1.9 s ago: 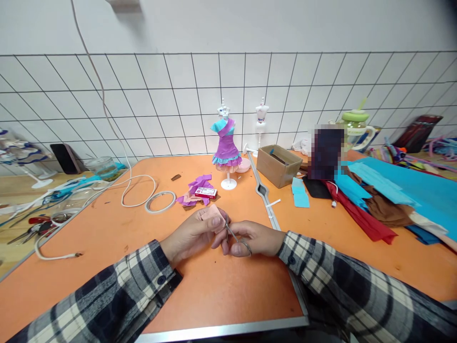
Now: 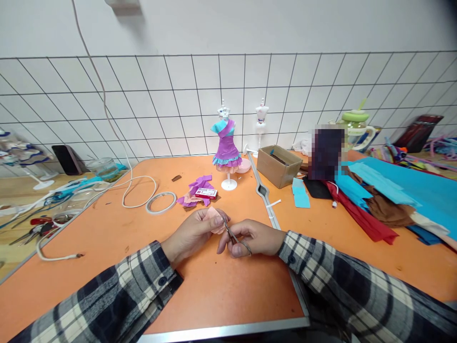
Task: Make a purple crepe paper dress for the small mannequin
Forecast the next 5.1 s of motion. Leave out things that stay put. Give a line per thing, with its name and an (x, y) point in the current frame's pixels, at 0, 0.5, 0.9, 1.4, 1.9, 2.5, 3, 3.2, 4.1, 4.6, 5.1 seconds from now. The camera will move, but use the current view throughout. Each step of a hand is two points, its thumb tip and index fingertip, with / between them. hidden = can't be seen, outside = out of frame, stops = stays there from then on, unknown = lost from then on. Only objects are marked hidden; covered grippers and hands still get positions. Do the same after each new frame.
small metal scissors: (233, 236) (233, 239) (235, 236) (234, 238) (235, 237) (234, 236) (235, 240) (235, 242) (236, 241) (234, 241) (239, 217)
pale pink crepe paper piece: (216, 220) (216, 222) (217, 221) (218, 225) (219, 227) (220, 224) (221, 232) (222, 236) (224, 238) (224, 240) (218, 217)
left hand: (223, 219)/(217, 232) (226, 227)/(219, 235) (223, 217)/(225, 222) (226, 224)/(222, 232) (227, 227)/(224, 232) (223, 216)/(223, 228) (227, 225)/(222, 236) (227, 228)/(224, 236) (227, 228)/(226, 235) (228, 231)/(225, 239) (224, 210)/(225, 221)
right hand: (230, 257)/(220, 257) (234, 257)/(223, 261) (231, 251)/(222, 254) (233, 255)/(223, 258) (231, 257)/(222, 258) (229, 253)/(220, 252) (233, 259)/(222, 260) (233, 263)/(224, 264) (235, 259)/(221, 261) (232, 262)/(221, 261) (232, 229)/(230, 223)

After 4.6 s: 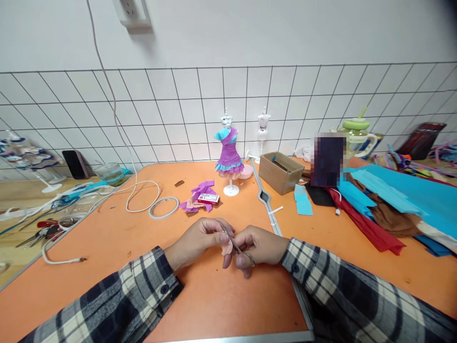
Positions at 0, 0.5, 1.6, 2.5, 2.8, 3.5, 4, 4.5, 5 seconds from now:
small metal scissors: (236, 248) (241, 223) (241, 219) (233, 218) (234, 220) (229, 221) (229, 221) (229, 217) (229, 214)
pale pink crepe paper piece: (226, 246) (221, 223) (224, 228) (228, 216) (228, 216) (218, 216) (218, 216) (221, 220) (222, 210)
small brown paper piece: hidden hidden hidden hidden hidden (215, 206) (216, 205) (219, 217) hidden
left hand: (231, 237)/(227, 246) (226, 216)/(227, 227) (217, 228)/(225, 219) (226, 235)/(234, 224) (227, 235)/(235, 226) (202, 203)/(208, 198) (199, 204)/(206, 196) (211, 229)/(220, 229) (219, 231)/(224, 220)
right hand: (234, 269)/(223, 268) (234, 235)/(232, 229) (242, 235)/(245, 225) (236, 230)/(241, 221) (238, 230)/(238, 223) (220, 205)/(221, 206) (224, 204)/(224, 205) (226, 223)/(225, 217) (234, 212)/(229, 212)

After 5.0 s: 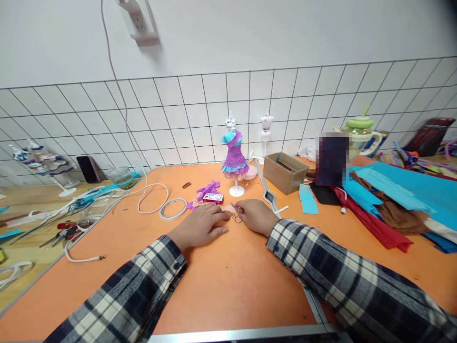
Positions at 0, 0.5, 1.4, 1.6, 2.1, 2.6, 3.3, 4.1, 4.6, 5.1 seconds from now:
small metal scissors: (236, 213) (235, 213) (238, 208) (243, 214) (245, 219) (241, 211) stops
left hand: (227, 230)/(231, 220) (229, 230)/(228, 223) (229, 227)/(235, 216) (228, 228)/(235, 216) (228, 228)/(234, 217) (227, 228)/(237, 216) (226, 219)/(231, 206) (244, 221)/(245, 214) (238, 221)/(238, 229) (239, 223)/(238, 231)
right hand: (240, 212)/(236, 212) (242, 212)/(240, 207) (241, 211)/(243, 211) (245, 208)/(244, 209) (247, 221)/(251, 215) (245, 207)/(243, 211) (294, 211)/(292, 212) (240, 216)/(241, 217) (248, 217)/(244, 218) (245, 222)/(246, 227)

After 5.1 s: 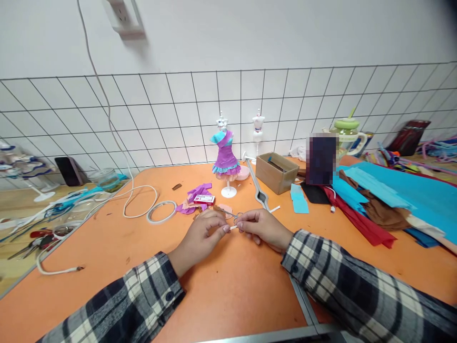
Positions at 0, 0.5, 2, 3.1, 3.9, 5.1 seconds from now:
short white tape strip: (233, 228) (227, 218) (232, 221) (230, 224) (232, 221) (235, 232)
left hand: (229, 226)/(229, 234) (223, 218)/(225, 213) (222, 217)/(220, 218) (227, 227)/(234, 225) (233, 226)/(237, 228) (230, 237)/(232, 240)
right hand: (236, 225)/(237, 230) (238, 217)/(237, 221) (237, 219)/(240, 222) (235, 227)/(232, 228) (236, 225)/(234, 225) (242, 219)/(244, 219)

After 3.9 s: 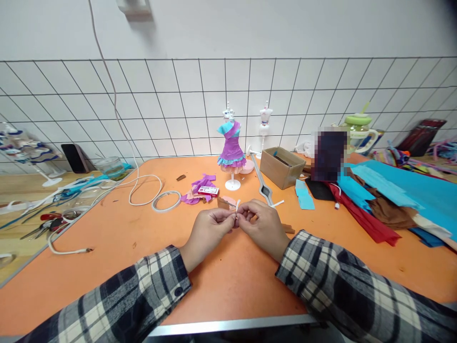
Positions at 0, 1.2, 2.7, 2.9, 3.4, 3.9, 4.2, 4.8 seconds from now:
small metal scissors: (237, 207) (237, 207) (237, 207) (237, 207) (237, 207) (237, 207) (226, 204) (230, 204)
small brown paper piece: (288, 229) (288, 229) (288, 229) (288, 229) (261, 215) (239, 204) (227, 198) (225, 199)
short white tape strip: (236, 212) (239, 222) hidden hidden hidden hidden hidden hidden
left hand: (238, 217)/(241, 219) (235, 226)/(237, 230) (233, 227)/(240, 230) (234, 228)/(240, 230) (210, 193)/(212, 193) (211, 194)/(213, 194) (212, 194)/(213, 195) (220, 199)/(219, 202)
right hand: (240, 216)/(238, 216) (246, 211)/(248, 211) (306, 168)/(298, 159) (302, 214)/(296, 213) (260, 208)/(259, 210) (229, 201)/(227, 202) (229, 209)/(224, 205) (241, 208)/(239, 207)

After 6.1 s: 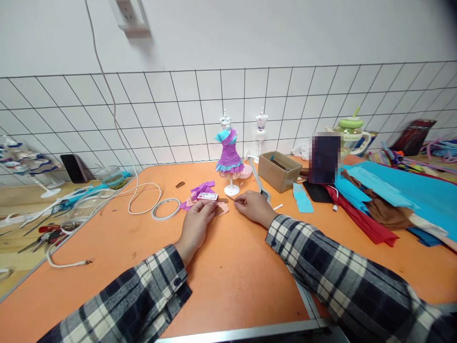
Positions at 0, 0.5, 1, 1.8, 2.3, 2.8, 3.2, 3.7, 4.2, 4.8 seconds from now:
small metal scissors: (234, 200) (235, 196) (236, 192) hidden hidden hidden hidden hidden (234, 214) hidden
left hand: (216, 203)/(216, 204) (219, 203)/(218, 204) (219, 203)/(218, 203) (217, 201)/(217, 202) (219, 204)/(218, 205) (223, 221)/(222, 221) (227, 224)/(227, 223) (227, 221)/(226, 229) (227, 227)/(235, 225) (228, 220)/(233, 223)
right hand: (236, 204)/(235, 204) (235, 200)/(235, 203) (241, 192)/(240, 196) (236, 197)/(237, 200) (232, 218)/(235, 218) (242, 221)/(228, 210) (230, 222)/(228, 221) (233, 223)/(231, 223) (240, 217)/(248, 224) (233, 221)/(230, 217)

